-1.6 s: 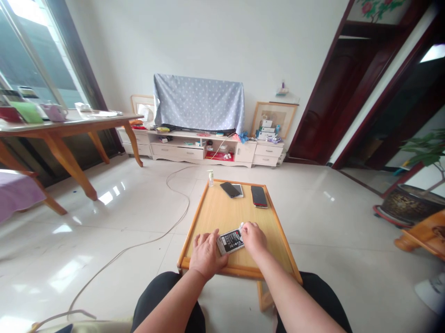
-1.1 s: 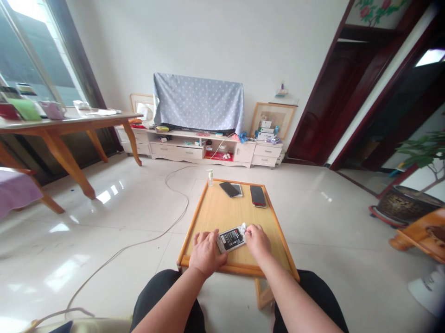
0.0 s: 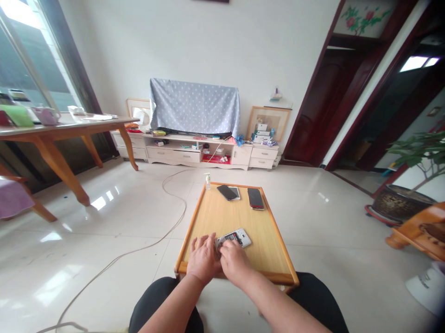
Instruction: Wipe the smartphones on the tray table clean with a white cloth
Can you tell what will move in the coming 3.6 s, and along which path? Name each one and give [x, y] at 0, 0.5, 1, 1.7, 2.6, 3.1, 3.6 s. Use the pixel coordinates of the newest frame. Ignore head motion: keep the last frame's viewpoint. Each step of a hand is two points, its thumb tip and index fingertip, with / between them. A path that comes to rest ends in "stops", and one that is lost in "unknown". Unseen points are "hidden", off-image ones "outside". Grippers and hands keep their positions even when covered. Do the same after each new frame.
white smartphone with exposed battery: [234, 241] [235, 239] [237, 238] [236, 241] [242, 232] [260, 204] [264, 199]
white cloth: [218, 247] [220, 242] [219, 232] [245, 233] [260, 226] [258, 233] [258, 233]
left hand: [221, 256]/[217, 235] [220, 257]/[221, 239] [223, 254]/[222, 237] [232, 255]/[228, 239] [244, 237]/[237, 226] [266, 210]/[258, 213] [273, 202]/[268, 203]
right hand: [225, 255]/[219, 255] [226, 255]/[223, 244] [223, 244]/[220, 235] [257, 247]/[253, 239] [268, 232]/[260, 228] [278, 204]/[272, 210] [285, 201]/[277, 206]

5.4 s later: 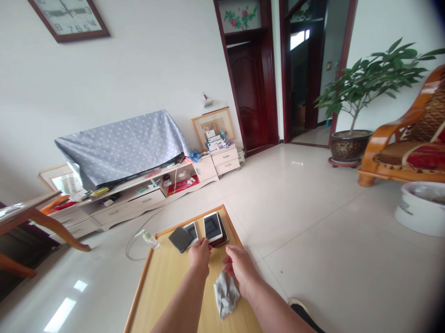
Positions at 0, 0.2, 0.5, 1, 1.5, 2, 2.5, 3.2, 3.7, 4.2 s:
white smartphone with plain back: [191, 232] [191, 232] [191, 232] [191, 232] [191, 232] [191, 232] [191, 235] [143, 313] outside outside
black smartphone: [181, 239] [181, 239] [181, 239] [181, 238] [172, 271] [172, 277] stops
white cloth: [226, 293] [226, 293] [226, 293] [226, 293] [226, 293] [226, 293] [226, 293] [226, 293] [224, 297] outside
left hand: [210, 237]/[211, 242] [211, 238]/[211, 243] [206, 240]/[209, 243] [191, 251]/[185, 244] [176, 292]/[170, 287] [196, 248]/[191, 240] [192, 243]/[185, 237] outside outside outside

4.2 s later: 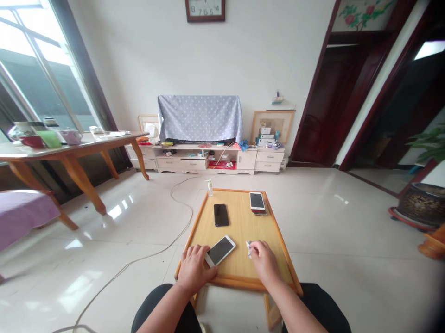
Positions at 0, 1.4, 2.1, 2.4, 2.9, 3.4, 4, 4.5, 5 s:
white cloth: [250, 248] [218, 253] [218, 244] [227, 237] [230, 242] [213, 245] [224, 239] [228, 240] [215, 236]
left hand: [213, 268]/[211, 250] [205, 269]/[203, 250] [206, 267]/[202, 245] [208, 269]/[202, 246] [208, 269]/[203, 248] [206, 266]/[204, 248] [208, 267]/[206, 249] [212, 264]/[212, 257] [205, 259]/[208, 255]
right hand: [254, 249]/[250, 250] [209, 267]/[208, 254] [208, 251]/[208, 246] [217, 245]/[218, 240] [220, 258]/[221, 250] [207, 258]/[206, 250] [216, 256]/[216, 245] [222, 261]/[218, 245] [216, 256]/[210, 239]

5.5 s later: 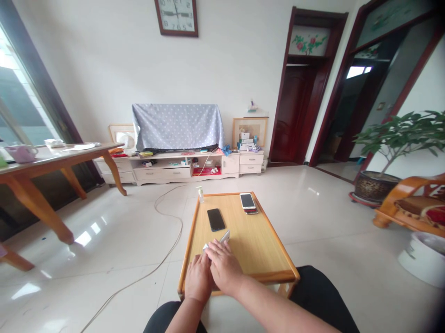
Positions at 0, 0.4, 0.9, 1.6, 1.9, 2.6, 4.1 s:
white smartphone with plain back: [220, 243] [217, 254] [226, 257] [229, 252] [221, 258] [226, 256] [234, 254]
white cloth: [207, 247] [223, 233] [236, 233] [214, 254] [224, 247] [234, 252] [251, 253]
left hand: [210, 263]/[213, 258] [210, 260]/[211, 259] [217, 269]/[214, 254] [216, 267]/[213, 251] [219, 270]/[213, 251] [221, 272]/[215, 257] [244, 266]/[231, 251]
right hand: [214, 260]/[206, 248] [229, 242]/[221, 235] [241, 237]/[236, 232] [218, 261]/[213, 255] [222, 254]/[221, 247] [229, 265]/[225, 255] [255, 256]/[249, 253]

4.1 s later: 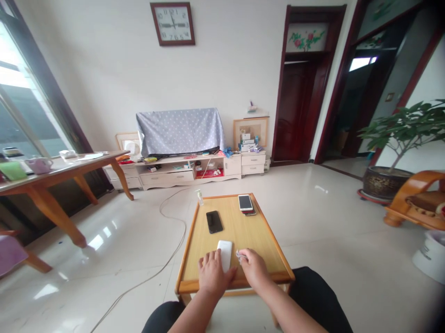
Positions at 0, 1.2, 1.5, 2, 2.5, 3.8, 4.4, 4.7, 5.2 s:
white smartphone with plain back: [224, 255] [229, 251] [229, 251] [230, 248] [229, 250] [230, 252] [229, 255] [226, 237] [241, 222]
white cloth: [240, 254] [219, 257] [217, 255] [217, 256] [216, 256] [228, 267] [237, 257] [242, 235] hidden
left hand: [232, 267]/[222, 252] [219, 266]/[216, 251] [217, 264]/[215, 251] [220, 266]/[214, 251] [216, 264]/[213, 253] [229, 271]/[219, 268] [229, 273]/[222, 255] [229, 233]/[223, 231] [250, 224]/[247, 227]
right hand: [243, 257]/[238, 255] [224, 259]/[218, 254] [220, 258]/[219, 247] [214, 245]/[212, 238] [218, 259]/[217, 250] [231, 271]/[228, 265] [240, 260]/[232, 248] [244, 234]/[238, 235] [253, 215]/[250, 221]

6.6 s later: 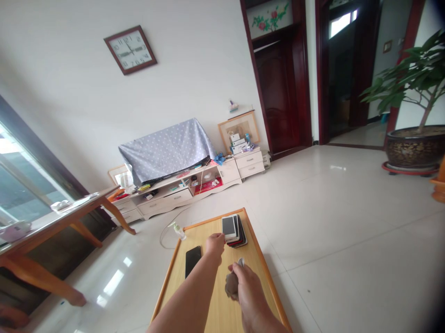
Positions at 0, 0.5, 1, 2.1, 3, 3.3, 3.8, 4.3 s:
black smartphone: [193, 261] [193, 261] [195, 257] [205, 313] [206, 309] [207, 309] [207, 310] [207, 316]
white cloth: [233, 282] [233, 280] [229, 283] [191, 316] outside [178, 325] [187, 307] [188, 303]
right hand: [233, 265]/[233, 274] [233, 265]/[235, 276] [230, 267]/[228, 273] [188, 316]/[197, 299] outside outside/[179, 324] [182, 325]/[187, 306] [182, 323]/[187, 302]

